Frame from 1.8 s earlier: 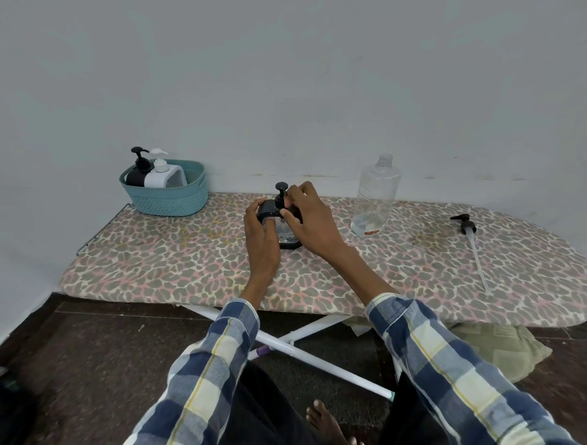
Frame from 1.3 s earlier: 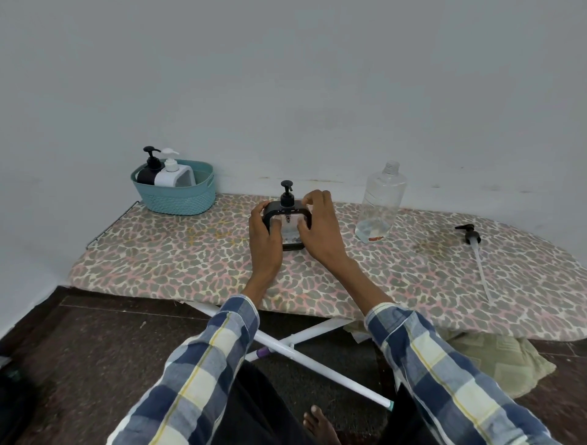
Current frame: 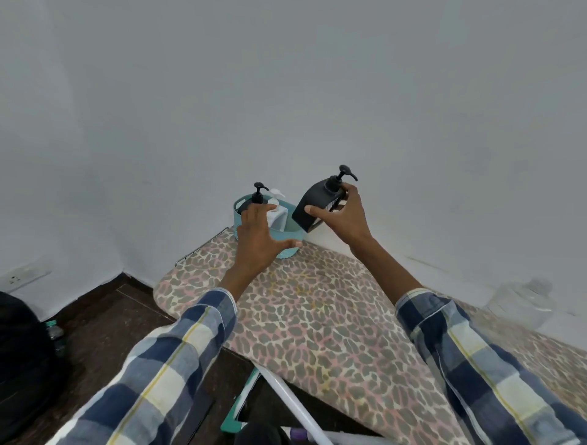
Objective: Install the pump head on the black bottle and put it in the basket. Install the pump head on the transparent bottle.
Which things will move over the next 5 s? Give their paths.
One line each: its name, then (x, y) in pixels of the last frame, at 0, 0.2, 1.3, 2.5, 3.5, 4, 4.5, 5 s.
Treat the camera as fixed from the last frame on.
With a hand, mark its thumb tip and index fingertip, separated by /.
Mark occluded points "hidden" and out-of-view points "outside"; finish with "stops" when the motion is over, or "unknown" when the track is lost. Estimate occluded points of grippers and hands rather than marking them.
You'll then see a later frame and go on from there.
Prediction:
black pump bottle: (317, 204) (306, 202) (287, 223) stops
transparent bottle: (516, 310) (516, 310) (516, 310) (516, 310) (527, 334) (482, 329) (476, 329) (477, 331)
left hand: (301, 242)/(272, 209) (296, 246)/(267, 214) (283, 243)/(268, 222) (524, 350)/(481, 296) (574, 347)/(532, 296) (527, 347)/(507, 299) (514, 350)/(498, 300) (515, 351)/(499, 300)
right hand: (307, 209)/(335, 186) (296, 209)/(321, 185) (285, 226)/(293, 210) outside outside outside outside outside

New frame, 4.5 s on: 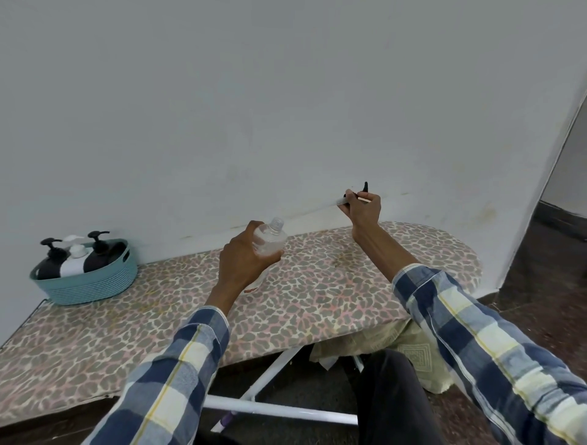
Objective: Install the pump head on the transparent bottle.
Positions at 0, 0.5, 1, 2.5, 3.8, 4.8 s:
transparent bottle: (264, 251) (266, 253) (267, 253) (241, 261) (237, 265) (237, 264)
black pump head with dip tube: (353, 198) (360, 196) (359, 193) (233, 218) (222, 220) (223, 219)
left hand: (283, 250)/(264, 226) (285, 251)/(266, 225) (286, 251)/(267, 226) (257, 249)/(233, 232) (252, 236)/(241, 221) (251, 235)/(240, 217)
right hand: (347, 192)/(359, 197) (355, 191)/(367, 195) (350, 189)/(368, 192) (234, 229)/(237, 216) (221, 232)/(230, 216) (228, 226)/(230, 219)

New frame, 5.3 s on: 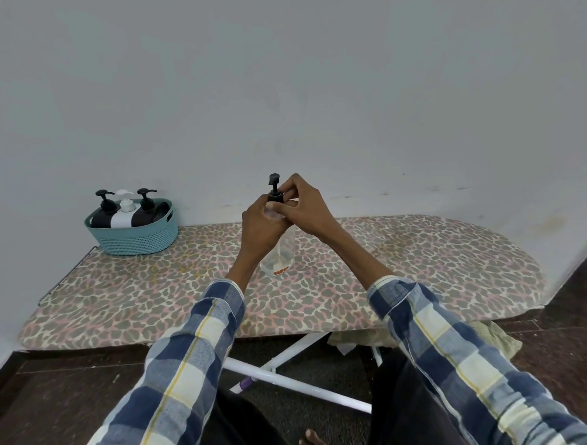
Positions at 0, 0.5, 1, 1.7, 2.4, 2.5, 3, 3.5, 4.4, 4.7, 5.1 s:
left hand: (291, 213)/(285, 201) (290, 212)/(286, 203) (293, 212)/(285, 201) (295, 211)/(283, 195) (292, 212)/(282, 199) (292, 212)/(282, 197) (290, 213)/(282, 199) (284, 212)/(283, 203) (295, 209)/(278, 198) (294, 222)/(274, 197) (280, 241)/(253, 233)
right hand: (271, 206)/(281, 195) (267, 206)/(280, 195) (272, 204)/(283, 197) (275, 197)/(274, 189) (270, 204)/(278, 194) (269, 202)/(275, 191) (271, 206)/(274, 194) (268, 206)/(271, 193) (278, 185)/(262, 181) (277, 194)/(279, 162) (282, 234)/(288, 215)

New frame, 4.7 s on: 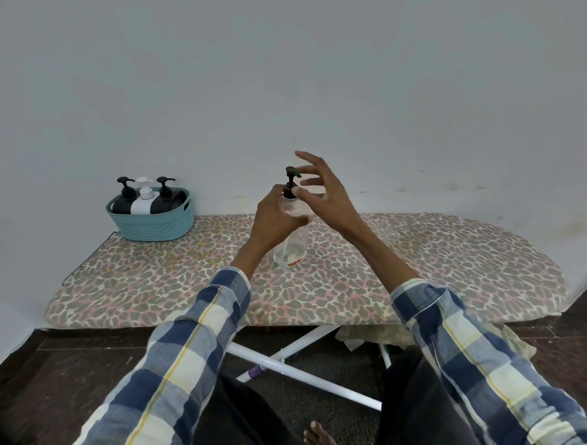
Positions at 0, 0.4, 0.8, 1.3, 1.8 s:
transparent bottle: (292, 232) (289, 229) (333, 212) (439, 192) (437, 190)
black pump head with dip tube: (290, 188) (288, 183) (335, 168) (448, 155) (445, 155)
left hand: (310, 215)/(291, 189) (295, 233)/(269, 224) (332, 220)/(317, 201) (430, 204)/(425, 181) (427, 204)/(424, 180)
right hand: (296, 185)/(299, 154) (298, 227)/(304, 208) (339, 211)/(347, 195) (446, 192)/(457, 187) (447, 194)/(452, 187)

